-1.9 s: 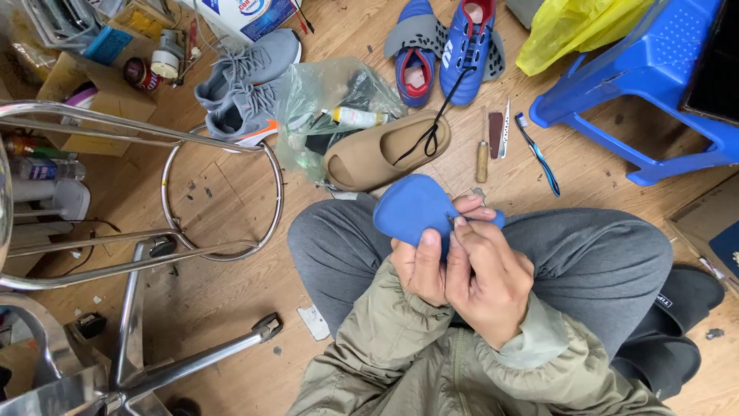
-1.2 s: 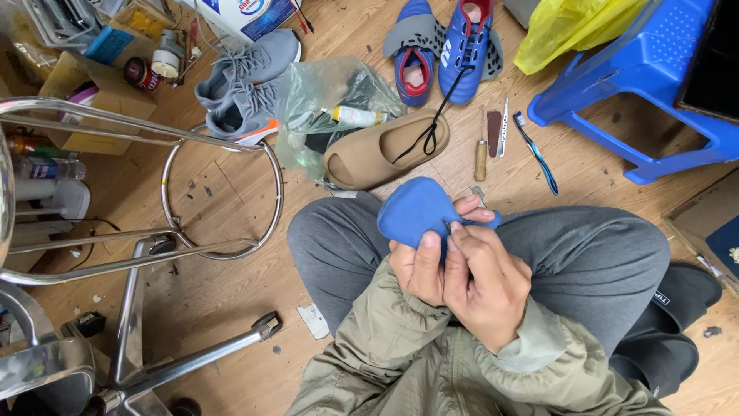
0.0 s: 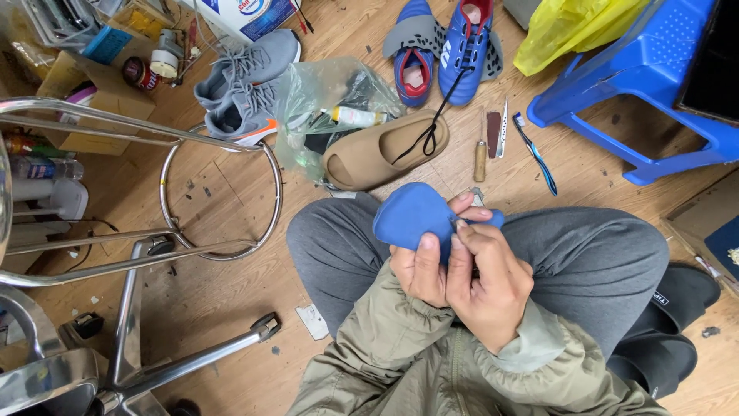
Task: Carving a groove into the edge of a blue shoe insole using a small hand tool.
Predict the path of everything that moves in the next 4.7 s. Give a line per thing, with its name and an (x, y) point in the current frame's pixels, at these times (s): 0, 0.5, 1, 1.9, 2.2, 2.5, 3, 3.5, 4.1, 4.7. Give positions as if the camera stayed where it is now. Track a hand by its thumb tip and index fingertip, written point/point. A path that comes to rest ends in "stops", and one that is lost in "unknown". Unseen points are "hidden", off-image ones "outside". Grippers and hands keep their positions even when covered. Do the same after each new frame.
blue shoe insole: (427, 218) (432, 210) (414, 176) (475, 175) (476, 178) (479, 178) (480, 181) (485, 186) (488, 181) (488, 181)
small metal carving tool: (454, 223) (456, 221) (453, 203) (440, 211) (440, 213) (443, 211) (444, 213) (442, 224) (451, 219) (441, 221)
left hand: (406, 223)/(419, 195) (403, 214)/(418, 185) (409, 190)/(417, 183) (442, 227)/(451, 199) (439, 228)/(436, 190) (442, 232)/(436, 186) (441, 236)/(432, 191) (451, 240)/(461, 229) (446, 242)/(449, 213) (446, 240)/(453, 211)
right hand: (459, 233)/(450, 234) (460, 231)/(452, 229) (459, 214)/(453, 204) (458, 230)/(450, 210) (458, 221)/(443, 218) (461, 220)/(447, 217) (463, 222)/(451, 219) (460, 231)/(446, 225) (458, 232)/(457, 224) (456, 238)/(449, 222)

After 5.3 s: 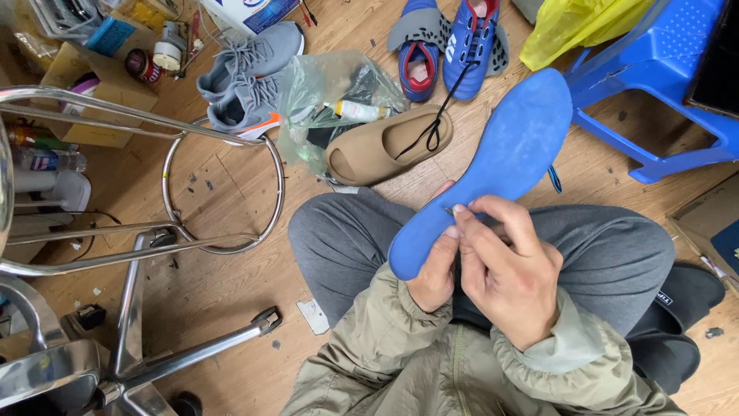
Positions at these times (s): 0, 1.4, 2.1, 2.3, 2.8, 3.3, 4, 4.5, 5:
blue shoe insole: (492, 173) (493, 174) (493, 180) (473, 199) (454, 212) (444, 215) stops
small metal carving tool: (450, 210) (448, 212) (461, 207) (483, 199) (469, 198) (462, 207) (457, 210) (459, 204) (460, 201)
left hand: (451, 231)/(462, 204) (451, 231)/(461, 200) (454, 234)/(453, 193) (439, 228)/(442, 192) (428, 221)/(431, 253) (422, 218)/(427, 254) (425, 215)/(428, 249) (426, 209)/(430, 240) (432, 211)/(435, 236)
right hand: (464, 226)/(459, 214) (462, 227)/(457, 216) (472, 217)/(461, 212) (495, 206)/(480, 203) (487, 207)/(471, 203) (481, 213)/(462, 212) (474, 215)/(457, 217) (476, 210)/(460, 210) (476, 209)/(458, 208)

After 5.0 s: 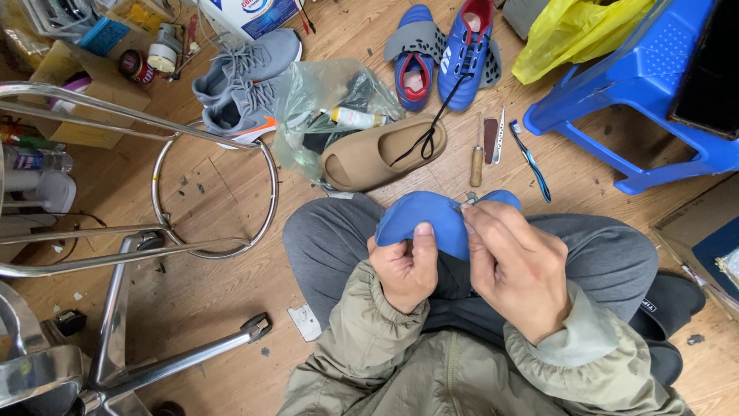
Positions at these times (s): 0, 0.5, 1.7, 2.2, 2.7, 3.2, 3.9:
blue shoe insole: (441, 222) (440, 218) (446, 218) (446, 216) (454, 217) (486, 186) (486, 184)
small metal carving tool: (458, 208) (454, 210) (457, 208) (453, 208) (469, 196) (465, 216) (447, 224)
left hand: (430, 217)/(432, 241) (424, 219)/(429, 243) (429, 219)/(431, 252) (429, 218)/(437, 247) (411, 214)/(431, 239) (427, 235)/(444, 195) (432, 237)/(445, 199)
right hand: (474, 215)/(456, 214) (474, 221)/(455, 220) (472, 219)/(457, 219) (465, 221)/(450, 217) (487, 201)/(469, 200) (479, 237)/(474, 218) (462, 248)/(455, 225)

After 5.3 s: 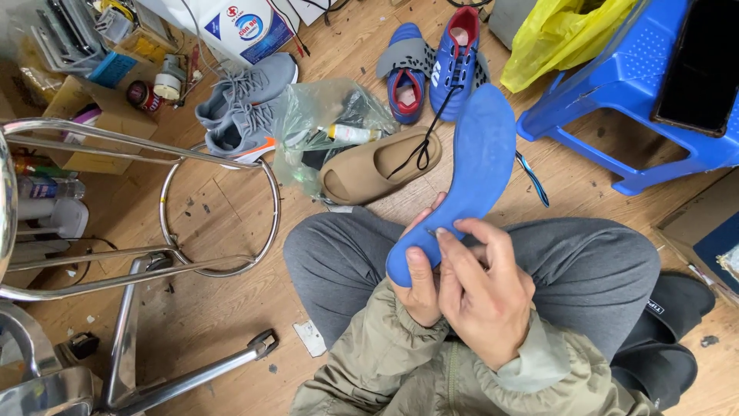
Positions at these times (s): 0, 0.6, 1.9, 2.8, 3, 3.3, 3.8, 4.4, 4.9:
small metal carving tool: (434, 232) (444, 227) (453, 220) (439, 231) (441, 230) (438, 232) (437, 233) (453, 221) (459, 220)
right hand: (448, 249)/(443, 233) (455, 244)/(454, 227) (464, 236)/(461, 218) (453, 250)/(445, 230) (453, 248)/(447, 228) (452, 249)/(446, 231) (454, 244)/(439, 234) (468, 229)/(455, 222) (476, 228)/(463, 220)

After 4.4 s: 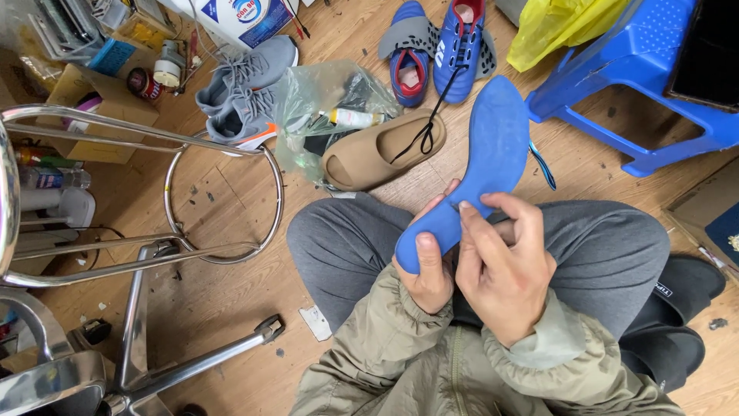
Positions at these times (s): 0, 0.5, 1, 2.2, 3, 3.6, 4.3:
small metal carving tool: (457, 207) (463, 205) (463, 206) (442, 223) (449, 222) (461, 212) (443, 225)
right hand: (473, 215)/(460, 207) (481, 214)/(468, 206) (479, 216)/(467, 208) (456, 240)/(452, 225) (471, 233)/(450, 221) (481, 223)/(465, 211) (483, 224)/(470, 213)

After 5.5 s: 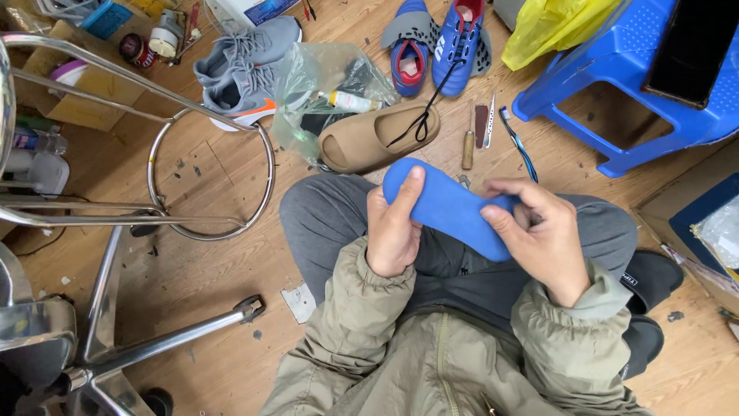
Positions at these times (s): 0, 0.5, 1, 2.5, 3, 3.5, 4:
blue shoe insole: (453, 210) (444, 212) (444, 223) (451, 216) (449, 205) (422, 176) (435, 164)
small metal carving tool: (525, 214) (532, 239) (534, 252) (550, 261) (546, 246) (486, 198) hidden
left hand: (416, 175)/(423, 191) (387, 121)/(368, 110) (423, 166)/(371, 129) (437, 192)/(369, 145) (479, 244)/(464, 235) (463, 218)/(457, 191) (481, 205)/(472, 185)
right hand: (483, 201)/(487, 181) (479, 221)/(481, 223) (479, 231)/(483, 234) (490, 231)/(491, 234) (491, 222)/(490, 220) (485, 202)/(483, 176) (476, 200)/(463, 166)

